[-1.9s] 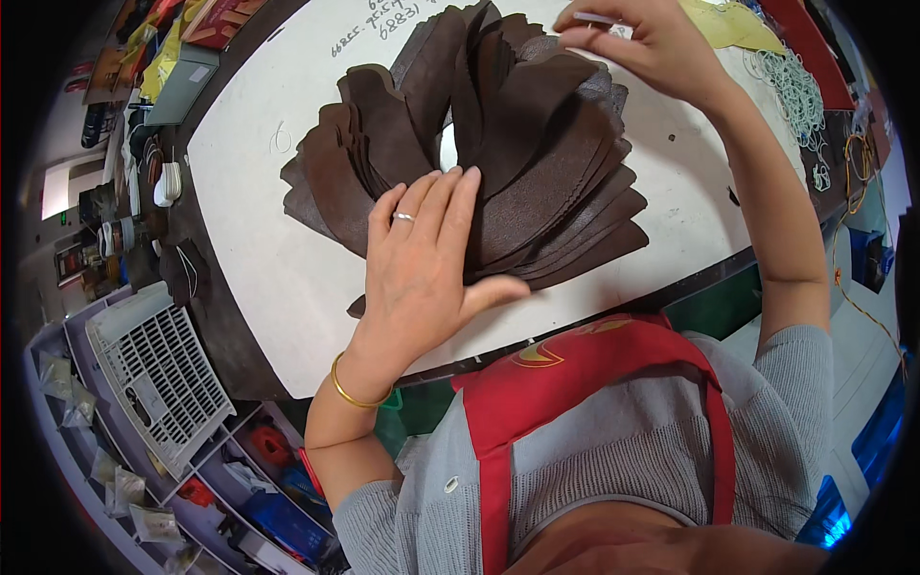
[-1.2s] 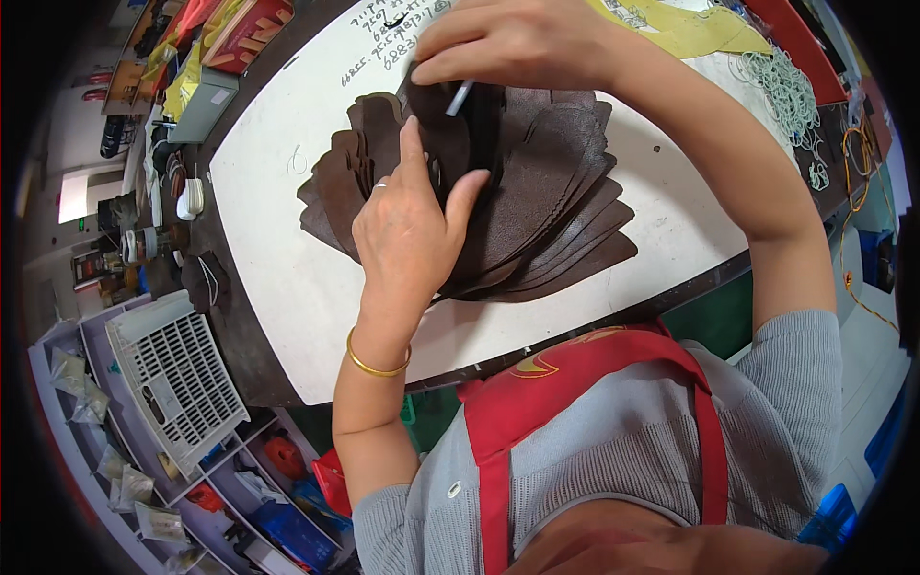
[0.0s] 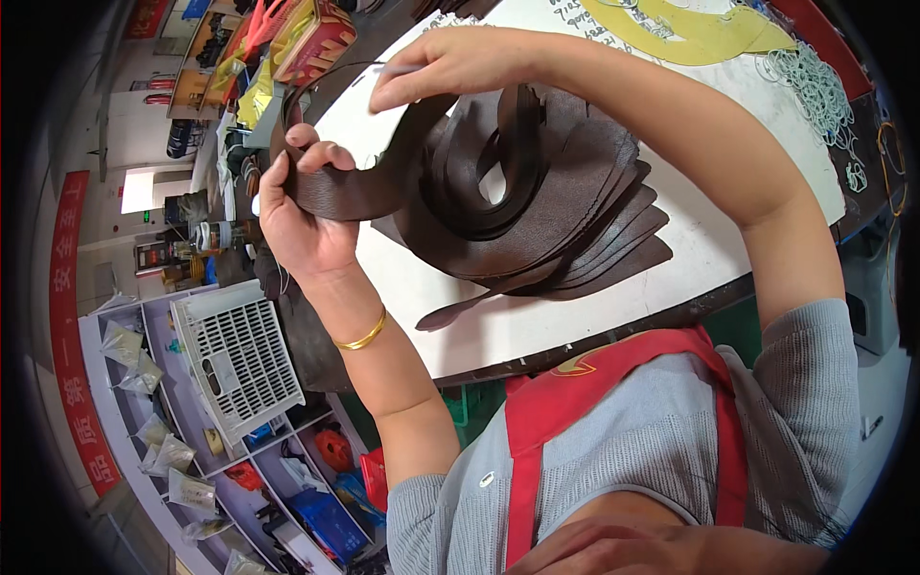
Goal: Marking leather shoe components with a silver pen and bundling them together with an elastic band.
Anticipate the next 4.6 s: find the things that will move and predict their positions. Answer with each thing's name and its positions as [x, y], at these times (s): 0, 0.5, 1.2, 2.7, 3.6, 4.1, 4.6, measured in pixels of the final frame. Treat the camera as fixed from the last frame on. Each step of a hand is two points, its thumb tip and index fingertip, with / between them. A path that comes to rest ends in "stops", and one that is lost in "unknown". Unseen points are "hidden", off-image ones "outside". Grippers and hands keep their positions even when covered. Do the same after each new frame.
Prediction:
silver pen: [400, 68] [392, 131] [445, 25] [449, 100] [504, 110] [599, 135] [617, 217]
single curved brown leather piece: [352, 194] [379, 179] [404, 96] [411, 113] [400, 95] stops
left hand: [275, 161]/[291, 135] [266, 139]/[277, 107] [348, 110]/[333, 91] [357, 93]/[358, 95] [422, 212]/[408, 155] [548, 209]/[492, 153] [515, 177]/[504, 140]
right hand: [371, 109]/[379, 109] [400, 186]/[414, 175] [461, 52]/[456, 38] [461, 96]/[456, 89] [497, 108]/[472, 108] [588, 147]/[572, 137] [617, 218]/[583, 194]

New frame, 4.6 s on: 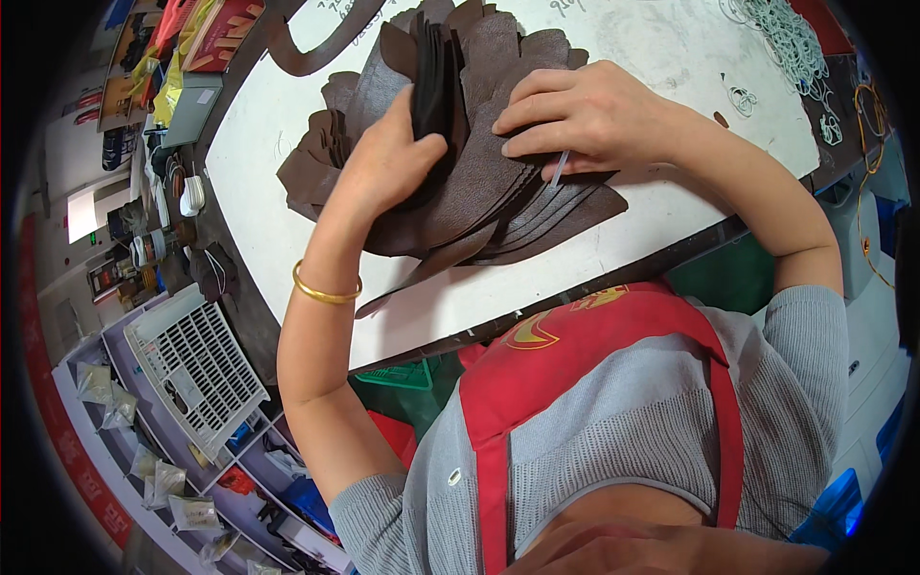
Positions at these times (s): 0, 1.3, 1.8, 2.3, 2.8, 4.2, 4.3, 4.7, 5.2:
silver pen: [559, 168] [478, 104] [467, 96] [510, 47] outside hidden hidden [498, 70] [581, 171]
large stack of brown leather pieces: [467, 187] [484, 189] [485, 189] [477, 188] [477, 188] [477, 188] [477, 188] [505, 184] [486, 193]
small bunch of brown leather pieces: hidden hidden hidden [315, 159] [130, 261] [260, 203] stops
left hand: [436, 133]/[422, 92] [459, 166]/[429, 84] [453, 165]/[419, 84] [287, 130]/[296, 95] [76, 269]/[70, 257] [141, 211]/[151, 164] [167, 216]/[174, 165] [482, 169]/[428, 115] [439, 142]/[410, 98]
right hand: [559, 168]/[517, 145] [492, 110]/[471, 90] [469, 103]/[461, 83] [501, 66]/[497, 55] outside/[620, 4] [357, 18]/[327, 18] [340, 8]/[309, 12] [474, 86]/[465, 81] [568, 167]/[543, 136]

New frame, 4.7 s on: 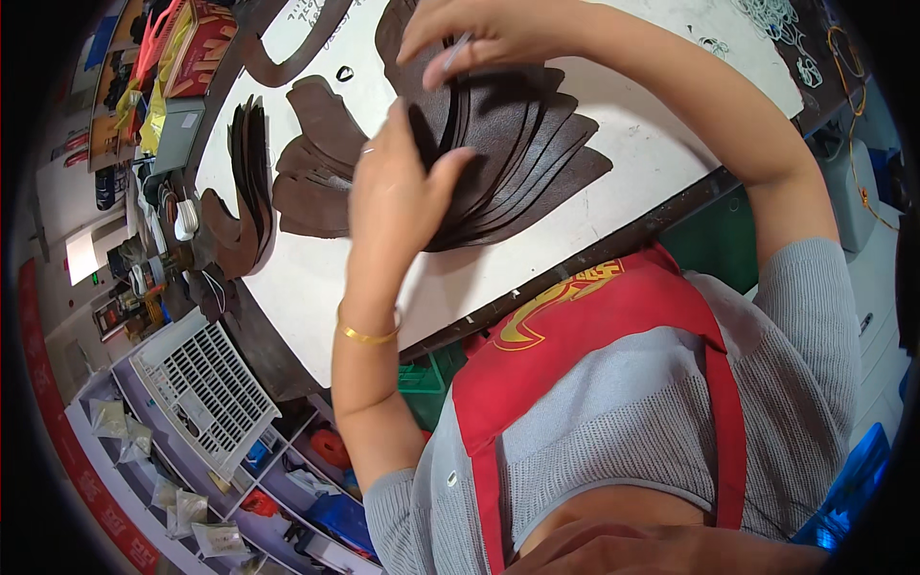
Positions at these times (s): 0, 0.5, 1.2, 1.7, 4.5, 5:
silver pen: [456, 52] [557, 142] [487, 67] [445, 37] hidden [263, 90]
large stack of brown leather pieces: [482, 165] [466, 178] [456, 174] [462, 178] [429, 172] [429, 172]
left hand: [457, 153]/[399, 108] [414, 134]/[381, 96] [423, 142]/[382, 103] [434, 145]/[381, 101] [120, 301]/[103, 286] [248, 272]/[227, 235]
right hand: [435, 71]/[426, 67] [543, 140]/[513, 113] [487, 74]/[475, 63] [446, 51]/[433, 40] unknown

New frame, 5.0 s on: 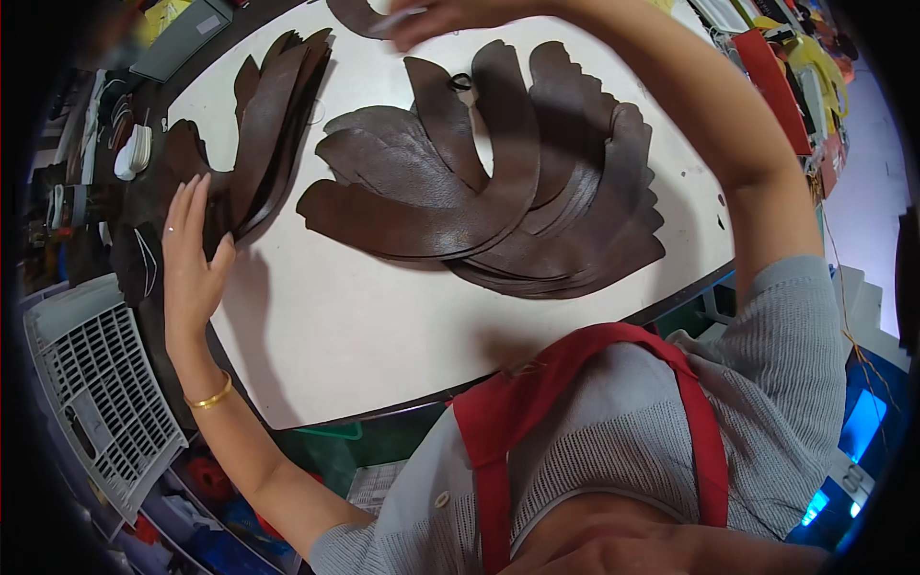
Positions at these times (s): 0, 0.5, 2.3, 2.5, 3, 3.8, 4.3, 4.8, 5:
silver pen: [395, 20] [577, 163] [443, 12] [523, 121] [640, 98] [597, 248] [590, 256] [606, 12] [632, 74]
large stack of brown leather pieces: [517, 208] [539, 224] [510, 220] [510, 220] [530, 215] [545, 238] [572, 242] [613, 234] [613, 234]
single curved brown leather piece: [359, 20] [359, 20] outside [504, 91] hidden hidden hidden hidden hidden
left hand: [216, 241]/[213, 176] [503, 191]/[496, 139] [411, 32]/outside [447, 164]/[454, 106] [488, 156]/[467, 106] [392, 0]/[401, 50] [567, 258]/[573, 176] [476, 66]/[491, 40] [502, 126]/[595, 51]
right hand: [402, 65]/[390, 55] [576, 161]/[549, 147] [469, 14]/[449, 6] [515, 98]/[498, 102] [620, 112]/[604, 92] [600, 254]/[590, 219] [594, 239]/[582, 223] [631, 19]/[608, 5] [607, 39]/[585, 22]

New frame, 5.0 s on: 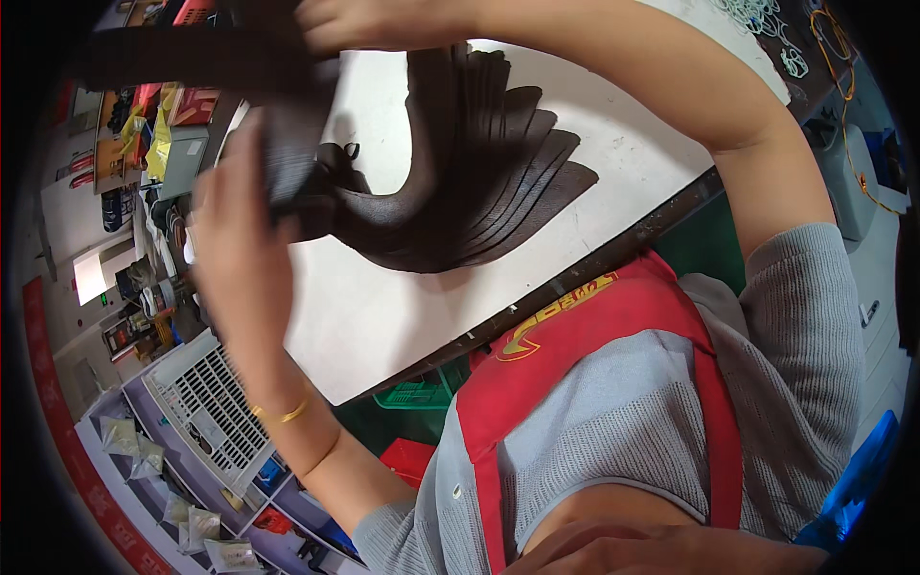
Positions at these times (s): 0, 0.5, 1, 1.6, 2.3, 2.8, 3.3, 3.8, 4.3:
silver pen: [349, 55] [521, 107] [385, 129] [521, 216] [526, 194] [531, 176] [478, 217] [523, 96] hidden
large stack of brown leather pieces: [453, 194] [457, 197] [424, 200] [430, 215] [419, 211] [437, 230] [445, 253] [442, 254] [345, 97]
left hand: [279, 192]/[272, 104] [446, 194]/[406, 130] [353, 217]/[356, 168] [446, 203]/[383, 140] [467, 260]/[450, 224] [465, 266]/[440, 194] [474, 266]/[429, 206] [451, 273]/[434, 210] [343, 127]/[341, 90]
right hand: [360, 19]/[338, 24] [499, 100]/[470, 75] [407, 140]/[384, 127] [514, 208]/[487, 188] [478, 254]/[447, 259] [579, 192]/[532, 145] [530, 195]/[443, 186] [497, 191]/[470, 182] [399, 67]/[378, 59]

